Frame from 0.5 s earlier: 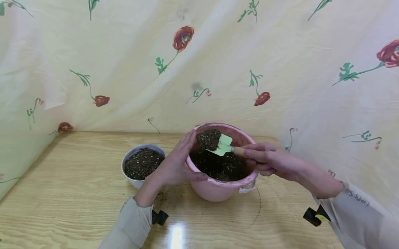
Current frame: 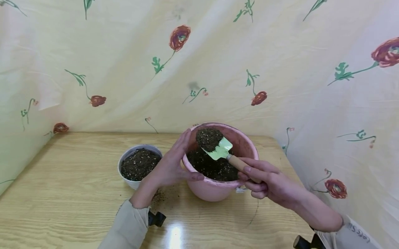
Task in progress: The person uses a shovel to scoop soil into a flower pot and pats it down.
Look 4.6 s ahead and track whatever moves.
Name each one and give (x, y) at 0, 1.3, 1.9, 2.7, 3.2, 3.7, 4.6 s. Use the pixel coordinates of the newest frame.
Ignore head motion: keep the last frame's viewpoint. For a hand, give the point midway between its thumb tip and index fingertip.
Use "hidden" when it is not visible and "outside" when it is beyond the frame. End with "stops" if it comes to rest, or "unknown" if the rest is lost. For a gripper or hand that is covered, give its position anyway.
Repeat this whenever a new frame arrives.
green hand shovel with wooden handle: (223, 153) (174, 162) (162, 164) (160, 151) (160, 165) (149, 168) (140, 168)
left hand: (203, 153) (157, 152) (139, 157) (142, 159) stops
right hand: (244, 165) (187, 181) (170, 178) (174, 169) (171, 174) (160, 176) (156, 172)

